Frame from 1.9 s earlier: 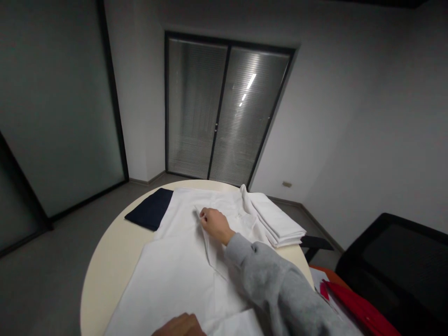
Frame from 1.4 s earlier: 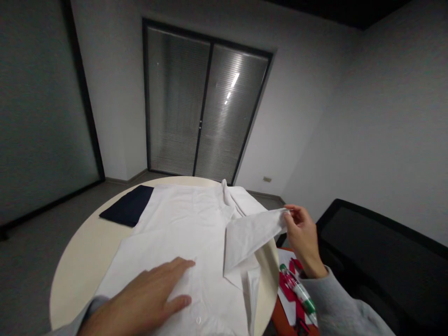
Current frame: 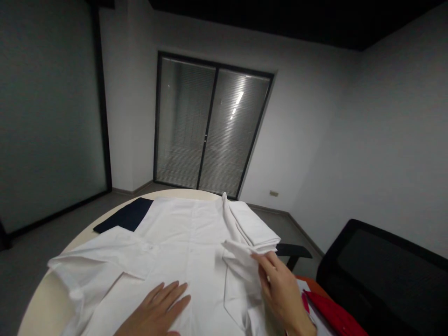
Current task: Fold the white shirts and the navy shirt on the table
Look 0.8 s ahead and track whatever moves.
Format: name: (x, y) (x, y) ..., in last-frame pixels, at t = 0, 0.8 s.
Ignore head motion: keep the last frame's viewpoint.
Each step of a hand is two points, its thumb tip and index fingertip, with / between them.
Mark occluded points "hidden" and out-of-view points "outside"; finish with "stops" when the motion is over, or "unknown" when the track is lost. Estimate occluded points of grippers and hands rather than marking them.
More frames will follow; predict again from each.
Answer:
right hand: (262, 269)/(250, 258) (299, 250)/(294, 242)

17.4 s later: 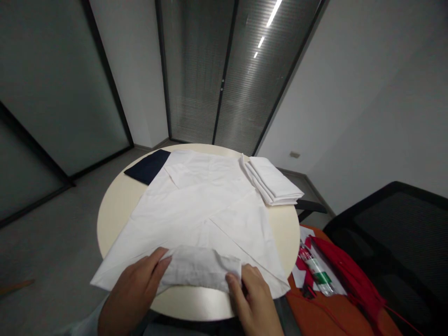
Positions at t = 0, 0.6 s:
left hand: (169, 261)/(171, 261) (163, 268)/(162, 250)
right hand: (231, 276)/(231, 283) (231, 271)/(235, 252)

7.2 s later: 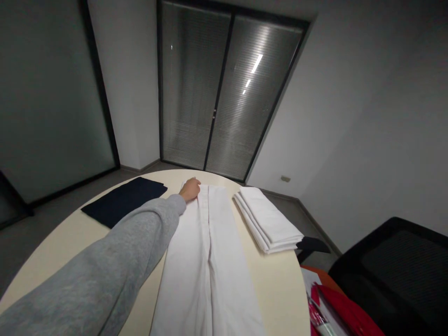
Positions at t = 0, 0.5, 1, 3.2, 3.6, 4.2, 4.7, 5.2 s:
white button-up shirt: (207, 257) (209, 256) (209, 268) (202, 239) (202, 241) (196, 277) stops
left hand: (204, 191)/(203, 187) (216, 196)/(213, 188) (213, 222)/(213, 209) (189, 188)/(191, 176) (185, 188)/(192, 181) (176, 216)/(187, 218) (187, 226)/(191, 222) (197, 233)/(203, 223)

